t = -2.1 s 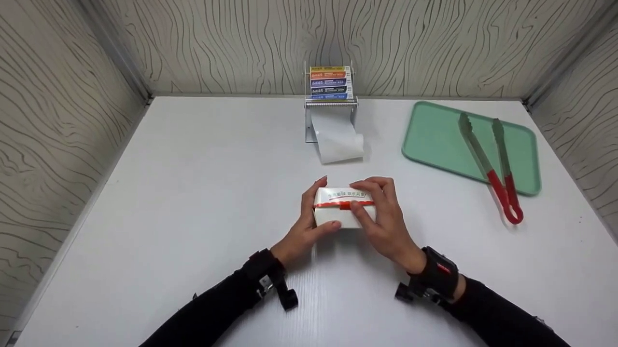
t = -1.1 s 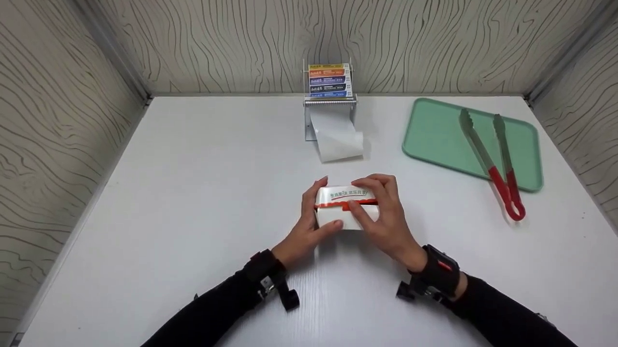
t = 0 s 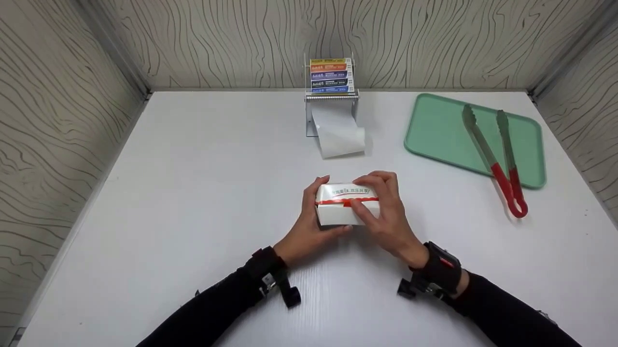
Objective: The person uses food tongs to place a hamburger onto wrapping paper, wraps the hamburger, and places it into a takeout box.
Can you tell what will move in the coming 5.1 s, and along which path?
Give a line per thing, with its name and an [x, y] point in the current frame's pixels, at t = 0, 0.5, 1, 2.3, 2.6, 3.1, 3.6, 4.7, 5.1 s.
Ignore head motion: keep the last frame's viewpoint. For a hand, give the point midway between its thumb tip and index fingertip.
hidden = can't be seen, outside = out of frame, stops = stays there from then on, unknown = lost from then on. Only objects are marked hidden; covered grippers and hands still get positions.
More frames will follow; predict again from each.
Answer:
left hand: [345, 210] [341, 208] [339, 206] [338, 205] [337, 203] [335, 200] [338, 201] [337, 210] [336, 202]
right hand: [360, 201] [367, 204] [374, 200] [375, 198] [369, 202] [364, 209] [366, 209] [368, 203] [366, 211]

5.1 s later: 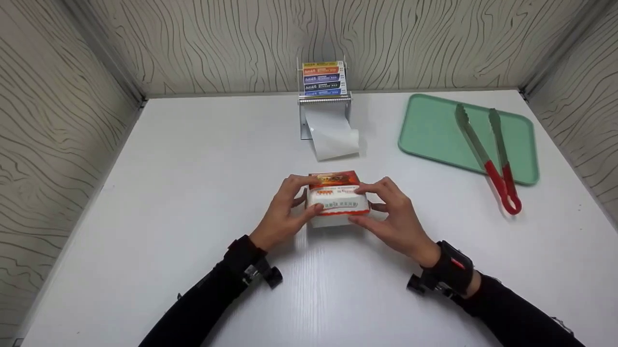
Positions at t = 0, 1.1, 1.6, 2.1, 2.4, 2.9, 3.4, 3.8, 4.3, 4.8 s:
left hand: [331, 204] [334, 222] [330, 223] [329, 218] [330, 224] [332, 210] stops

